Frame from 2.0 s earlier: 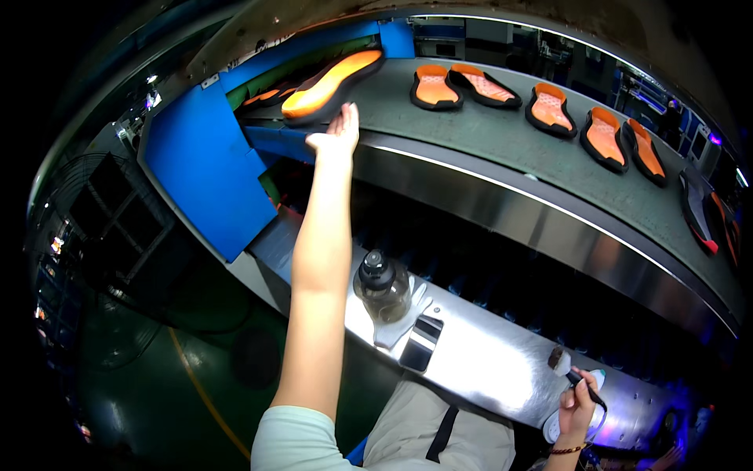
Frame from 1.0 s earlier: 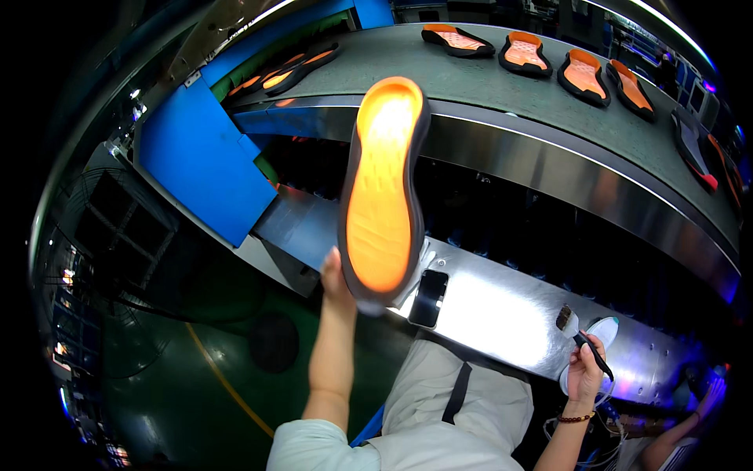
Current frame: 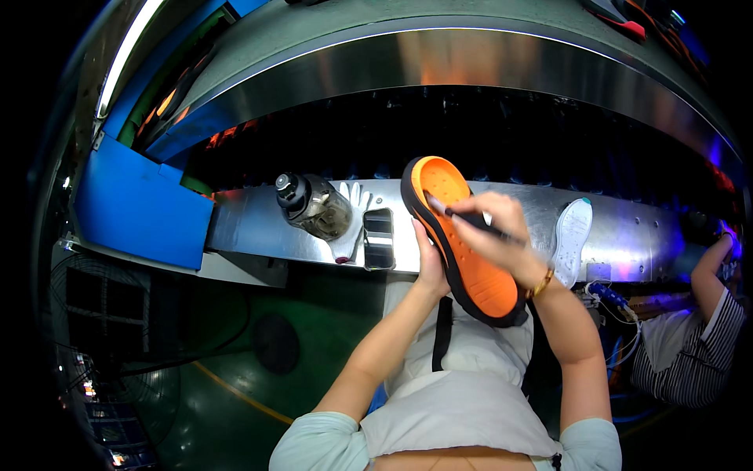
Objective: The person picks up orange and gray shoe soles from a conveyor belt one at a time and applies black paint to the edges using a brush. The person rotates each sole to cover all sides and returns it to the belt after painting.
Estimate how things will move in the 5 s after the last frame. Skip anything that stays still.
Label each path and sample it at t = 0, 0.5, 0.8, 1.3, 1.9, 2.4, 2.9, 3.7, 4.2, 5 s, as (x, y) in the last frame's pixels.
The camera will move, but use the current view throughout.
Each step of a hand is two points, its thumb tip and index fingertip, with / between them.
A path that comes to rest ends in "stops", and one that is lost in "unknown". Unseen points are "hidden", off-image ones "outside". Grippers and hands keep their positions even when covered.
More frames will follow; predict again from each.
black-handled brush: (468, 219) (482, 231) (493, 251) (516, 280) (529, 288) (499, 311) (487, 311) (523, 306) (538, 299) (511, 200)
orange and gray shoe sole: (464, 241) (466, 260) (447, 247) (407, 218) (401, 196) (450, 164) (448, 170) (488, 257) (471, 276) (461, 239)
left hand: (411, 222)/(458, 209) (401, 227)/(455, 206) (377, 225)/(430, 197) (327, 210)/(378, 169) (318, 169)/(384, 138) (360, 238)/(416, 198) (365, 221)/(413, 187) (447, 221)/(476, 232) (429, 247)/(451, 254) (415, 205)/(484, 207)
right hand: (463, 222)/(461, 208) (473, 240)/(469, 224) (482, 261)/(474, 247) (509, 298)/(501, 279) (528, 308)/(520, 289) (498, 324)/(497, 306) (488, 318)/(483, 300) (505, 316)/(493, 308) (529, 308)/(517, 299) (507, 204)/(504, 191)

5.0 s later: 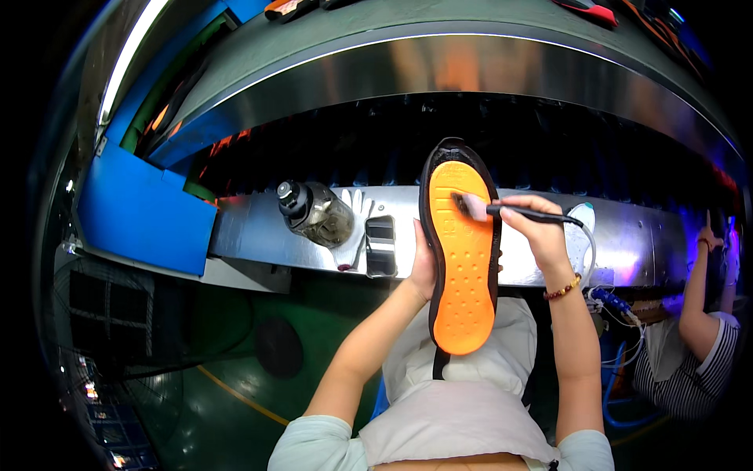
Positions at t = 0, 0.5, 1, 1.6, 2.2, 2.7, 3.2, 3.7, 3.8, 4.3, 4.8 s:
black-handled brush: (508, 211) (509, 288) (502, 270) (506, 323) (503, 284) (524, 328) (542, 325) (557, 299) (563, 295) (519, 257) (556, 221)
orange and gray shoe sole: (460, 250) (445, 251) (444, 247) (378, 214) (433, 187) (484, 259) (472, 301) (458, 296) (454, 290) (433, 237) (183, 90)
left hand: (413, 217)/(482, 217) (394, 227)/(457, 214) (382, 231)/(448, 208) (311, 213)/(398, 159) (345, 263)/(423, 201) (444, 247)/(473, 261) (457, 281)/(463, 294) (405, 297)/(437, 291) (395, 291)/(429, 291) (377, 263)/(416, 256) (201, 65)/(214, 59)
right hand: (504, 214)/(502, 202) (492, 295)/(486, 284) (489, 280)/(481, 265) (493, 341)/(484, 325) (510, 297)/(504, 277) (521, 346)/(512, 335) (533, 337)/(521, 332) (547, 315)/(538, 307) (554, 312)/(546, 298) (514, 271)/(512, 254) (565, 225)/(564, 212)

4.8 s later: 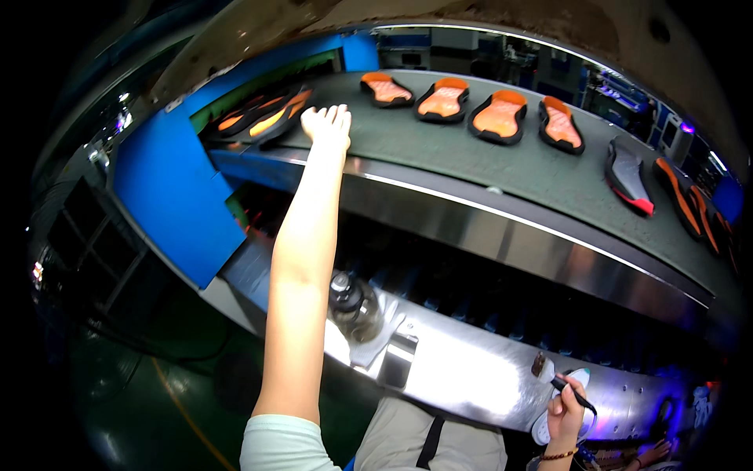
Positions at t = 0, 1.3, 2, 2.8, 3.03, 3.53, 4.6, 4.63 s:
black-handled brush: (560, 384) (559, 397) (577, 393) (528, 383) (527, 365) (531, 426) (541, 423) (532, 441)
orange and gray shoe sole: (386, 88) (528, 118) (515, 240) (478, 394) (486, 403) (480, 400) (470, 368) (465, 364)
left hand: (311, 108)/(323, 107) (505, 142)/(528, 137) (467, 329)/(474, 285) (438, 361)/(491, 360) (456, 368)/(504, 369) (448, 362)/(502, 369) (411, 351)/(486, 318) (409, 349)/(482, 315)
right hand: (566, 389)/(569, 378) (560, 399)/(561, 392) (581, 399)/(583, 388) (527, 387)/(527, 374) (523, 368)/(521, 357) (523, 431)/(523, 421) (525, 431)/(527, 420) (522, 442)/(524, 431)

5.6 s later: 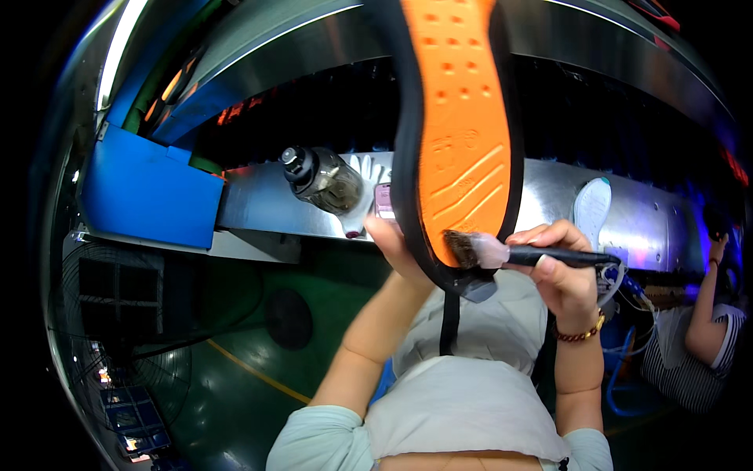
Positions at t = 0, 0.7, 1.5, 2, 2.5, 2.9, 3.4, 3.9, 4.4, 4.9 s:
black-handled brush: (529, 254) (521, 260) (558, 279) (566, 283) (523, 171) (516, 286) (523, 239) (543, 277) (530, 259) (534, 312)
orange and gray shoe sole: (456, 139) (476, 138) (496, 257) (475, 245) (475, 220) (446, 210) (462, 202) (419, 178) (452, 151) (492, 239)
left hand: (340, 205)/(439, 143) (378, 185)/(439, 153) (453, 225)/(478, 243) (394, 210)/(421, 215) (421, 187)/(493, 183) (394, 188)/(459, 174) (390, 184)/(465, 162) (341, 170)/(419, 126) (366, 202)/(428, 158) (465, 216)/(496, 224)
right hand: (537, 270)/(534, 253) (514, 281)/(508, 261) (542, 296)/(530, 288) (556, 300)/(548, 287) (512, 179)/(509, 166) (503, 285)/(499, 274) (506, 258)/(500, 240) (524, 307)/(519, 292) (533, 277)/(529, 254) (527, 322)/(515, 313)

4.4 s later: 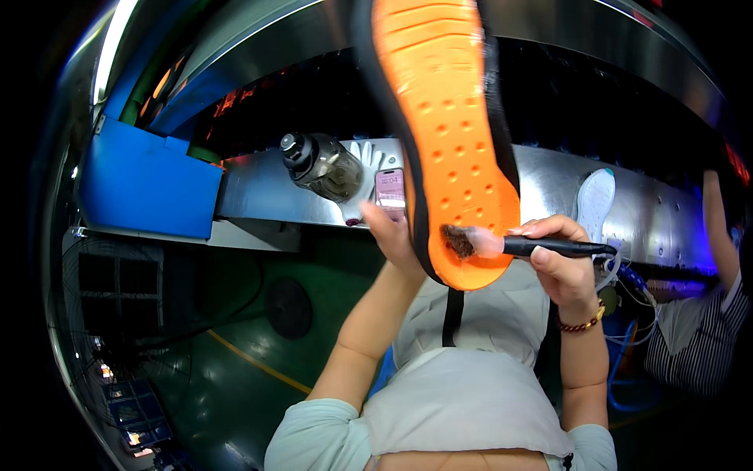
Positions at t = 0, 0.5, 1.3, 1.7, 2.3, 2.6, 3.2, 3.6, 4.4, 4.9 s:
black-handled brush: (527, 246) (531, 300) (556, 261) (580, 266) (572, 176) (569, 227) (569, 193) (586, 203) (609, 206) (527, 158)
orange and gray shoe sole: (447, 135) (488, 224) (459, 237) (457, 231) (477, 211) (386, 171) (152, 64) (152, 64) (152, 64) hidden
orange and gray shoe sole: hidden hidden hidden hidden outside outside outside outside (439, 191) (501, 224)
left hand: (361, 187)/(424, 143) (461, 202)/(492, 210) (416, 213)/(440, 229) (369, 232)/(419, 227) (432, 215)/(468, 209) (341, 210)/(383, 183) outside outside (374, 218)/(435, 183) (441, 183)/(501, 174)
right hand: (530, 264)/(526, 241) (523, 310)/(512, 300) (552, 272)/(544, 262) (569, 273)/(560, 261) (568, 182)/(560, 171) (573, 230)/(565, 216) (585, 194)/(580, 184) (602, 204)/(594, 194) (612, 220)/(613, 198) (520, 160)/(516, 147)

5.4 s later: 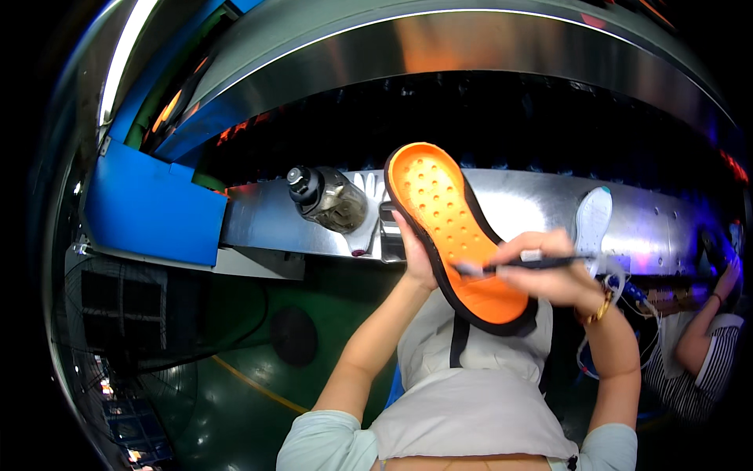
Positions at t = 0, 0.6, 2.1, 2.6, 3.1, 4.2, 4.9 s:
black-handled brush: (518, 265) (511, 272) (543, 274) (507, 326) (513, 339) (567, 294) (498, 232)
orange and gray shoe sole: (459, 238) (459, 237) (425, 179) (461, 171) (488, 178) (479, 269) (477, 238)
left hand: (390, 214)/(444, 193) (387, 215)/(433, 183) (314, 168)/(390, 124) (370, 232)/(416, 190) (391, 196)/(439, 176) (405, 229)/(438, 236) (413, 201)/(478, 185)
right hand: (505, 275)/(499, 263) (496, 278)/(489, 265) (555, 284)/(547, 266) (504, 337)/(503, 317) (509, 344)/(499, 331) (554, 308)/(544, 297) (495, 233)/(491, 221)

